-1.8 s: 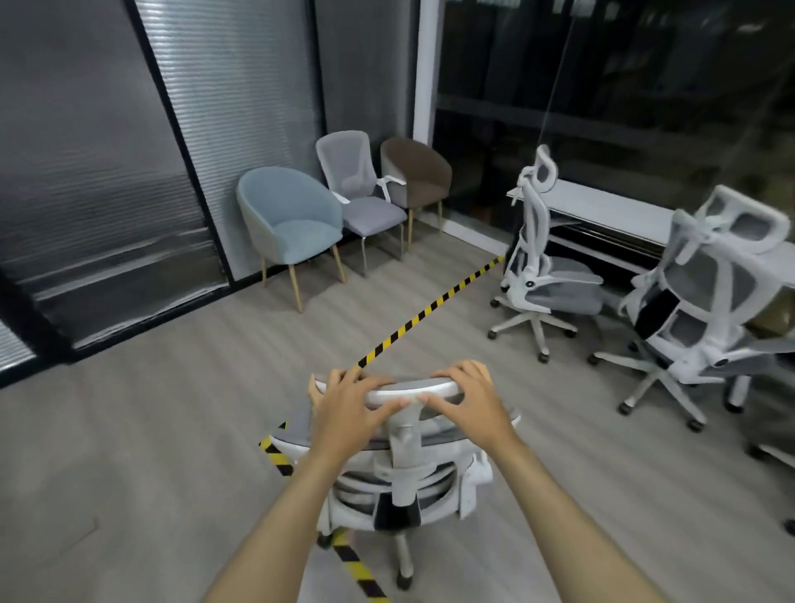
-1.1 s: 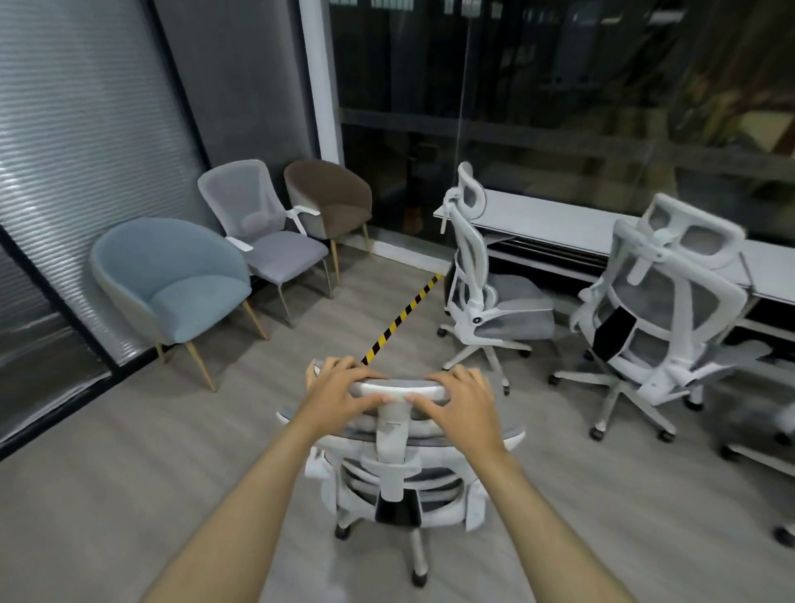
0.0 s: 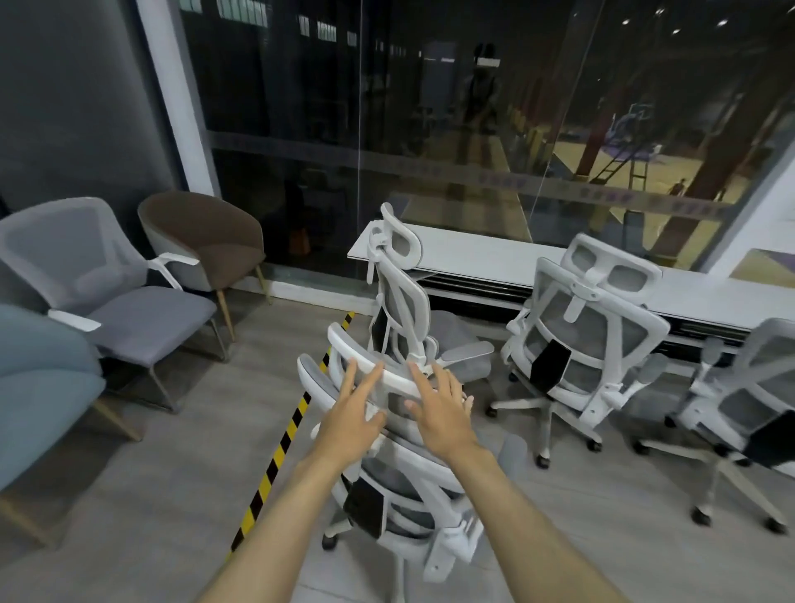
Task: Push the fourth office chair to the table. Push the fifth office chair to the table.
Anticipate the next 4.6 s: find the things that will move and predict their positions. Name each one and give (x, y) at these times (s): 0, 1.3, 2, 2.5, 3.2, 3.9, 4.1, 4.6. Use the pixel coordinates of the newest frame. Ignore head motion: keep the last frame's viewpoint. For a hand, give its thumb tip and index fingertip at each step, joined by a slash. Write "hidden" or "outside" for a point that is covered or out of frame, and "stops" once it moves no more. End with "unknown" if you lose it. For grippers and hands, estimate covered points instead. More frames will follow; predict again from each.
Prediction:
white mesh office chair: (404, 479) (412, 534) stops

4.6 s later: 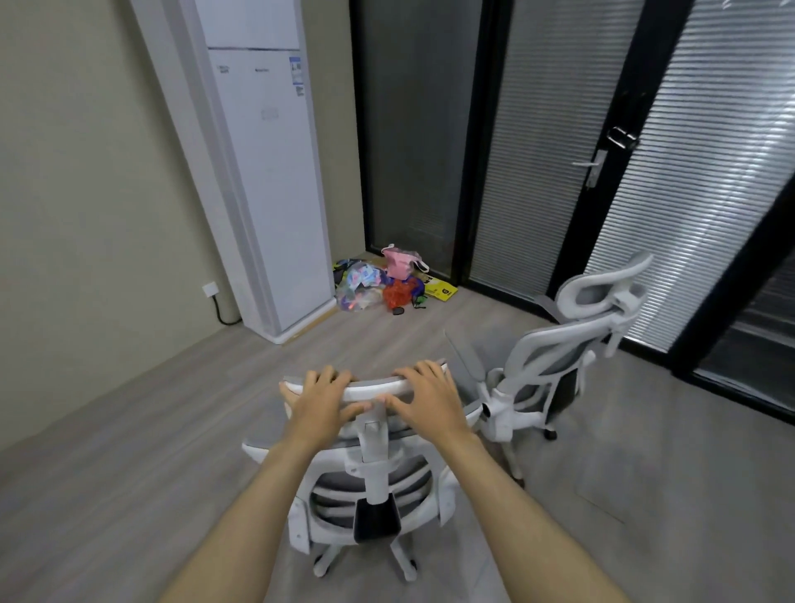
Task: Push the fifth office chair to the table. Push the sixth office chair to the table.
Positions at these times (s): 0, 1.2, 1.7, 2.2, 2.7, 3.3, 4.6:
white mesh office chair: (370, 472) outside hidden hidden hidden hidden hidden
left hand: (369, 402)/(353, 385) outside unknown
right hand: (382, 395)/(395, 375) outside unknown

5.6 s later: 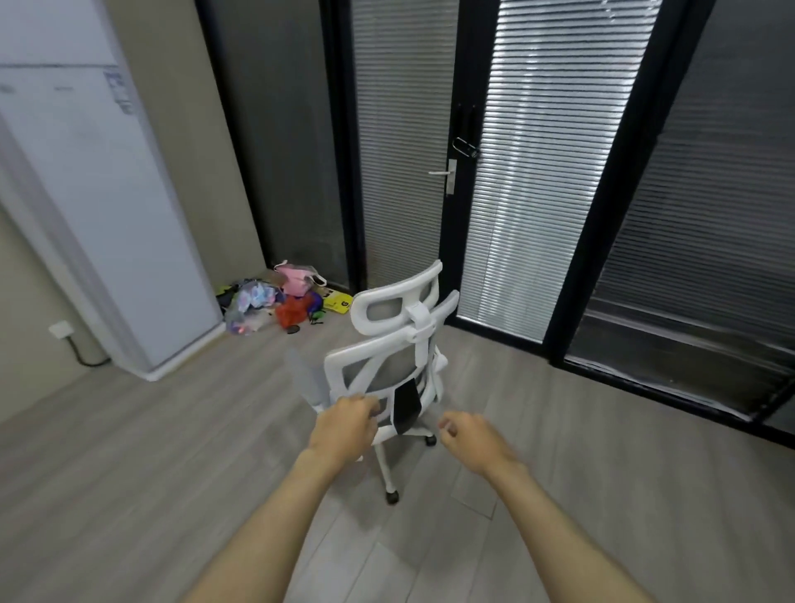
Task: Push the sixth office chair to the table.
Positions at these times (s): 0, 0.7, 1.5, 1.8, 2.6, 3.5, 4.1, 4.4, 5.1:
white mesh office chair: (391, 373) (389, 376) (386, 380) (388, 412) outside hidden hidden hidden hidden
left hand: (370, 415)/(373, 410) (390, 300)/(390, 291) (407, 299)/(400, 301) (401, 336)/(388, 336) (415, 562)/(407, 521) unknown
right hand: (444, 432)/(437, 431) (431, 289)/(417, 270) (429, 296)/(416, 294) (429, 332)/(417, 325) (436, 581)/(455, 542) unknown

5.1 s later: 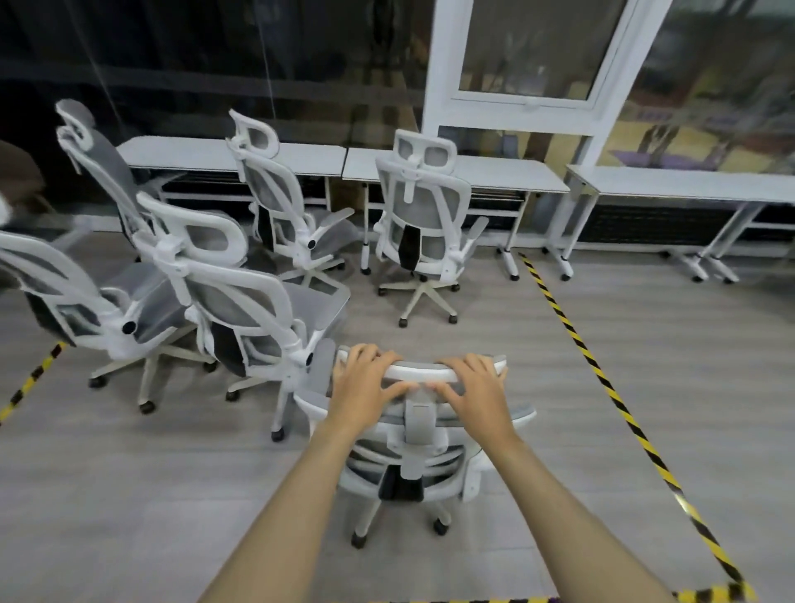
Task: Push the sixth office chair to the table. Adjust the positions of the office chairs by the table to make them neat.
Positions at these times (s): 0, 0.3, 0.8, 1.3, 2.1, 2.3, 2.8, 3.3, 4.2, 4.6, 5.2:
white mesh office chair: (410, 448) (436, 371) (470, 296) (479, 341) stops
left hand: (412, 384)/(400, 363) (438, 320)/(422, 304) (455, 266)/(456, 240) (352, 251)/(356, 249) outside outside outside outside outside (32, 119)/(43, 118) (61, 139)/(73, 131)
right hand: (431, 379)/(438, 365) (452, 316)/(461, 312) (469, 263)/(475, 256) (394, 252)/(389, 248) (37, 286)/(47, 290) outside outside outside (6, 146)/(10, 147) (55, 146)/(76, 144) (70, 147)/(92, 148)

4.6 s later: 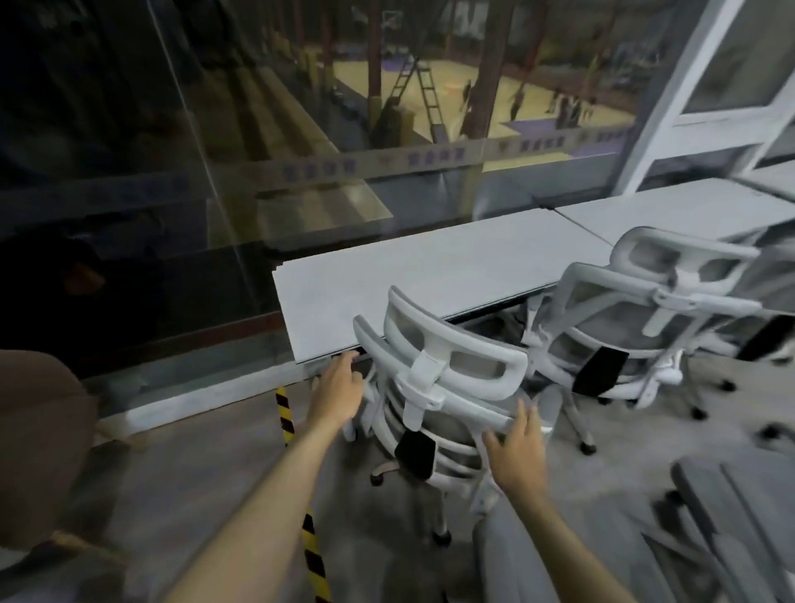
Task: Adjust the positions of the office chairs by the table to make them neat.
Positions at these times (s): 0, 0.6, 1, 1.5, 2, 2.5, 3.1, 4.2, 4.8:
white mesh office chair: (584, 553) (584, 553) (584, 553) (584, 553) (584, 553) (584, 553) (584, 553) outside outside
white mesh office chair: (435, 410) (450, 422) (467, 424) (448, 409) (427, 390) (434, 384) (429, 380) (421, 374) (421, 374)
left hand: (354, 370)/(357, 353) (364, 375)/(378, 348) (438, 397)/(411, 389) (441, 383)/(396, 357) (414, 343)/(380, 332) (426, 347)/(384, 331) (439, 370)/(437, 354) outside outside
right hand: (487, 431)/(520, 407) (512, 420)/(551, 402) (533, 389)/(586, 388) (506, 358)/(549, 345) (475, 328)/(513, 317) (484, 321)/(504, 316) (528, 417)/(525, 416) outside outside

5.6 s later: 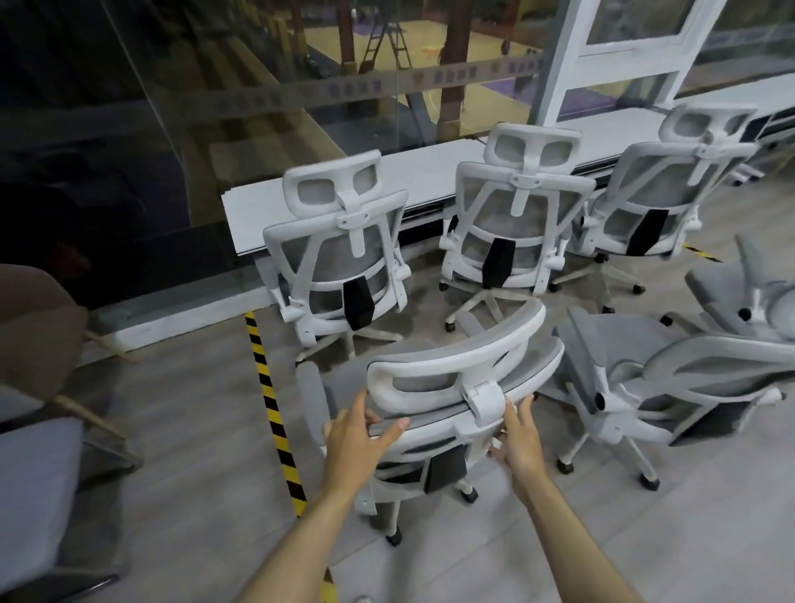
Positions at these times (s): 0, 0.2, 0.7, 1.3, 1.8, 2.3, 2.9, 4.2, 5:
white mesh office chair: (429, 429) (404, 398) (383, 361) (405, 375) (440, 375) (457, 369) (444, 349) (354, 414) (354, 414)
left hand: (406, 418)/(374, 395) (384, 388)/(355, 368) (367, 356)/(345, 346) (385, 373)/(358, 362) (400, 354)/(357, 344) (414, 356)/(365, 346) (396, 334)/(350, 330) (498, 187)/(492, 175) (506, 160)/(488, 151)
right hand: (502, 397)/(528, 388) (479, 374)/(500, 366) (457, 340)/(474, 332) (468, 355)/(499, 359) (483, 319)/(500, 301) (505, 330)/(518, 304) (486, 308)/(500, 283) (567, 225)/(562, 214) (573, 181)/(585, 173)

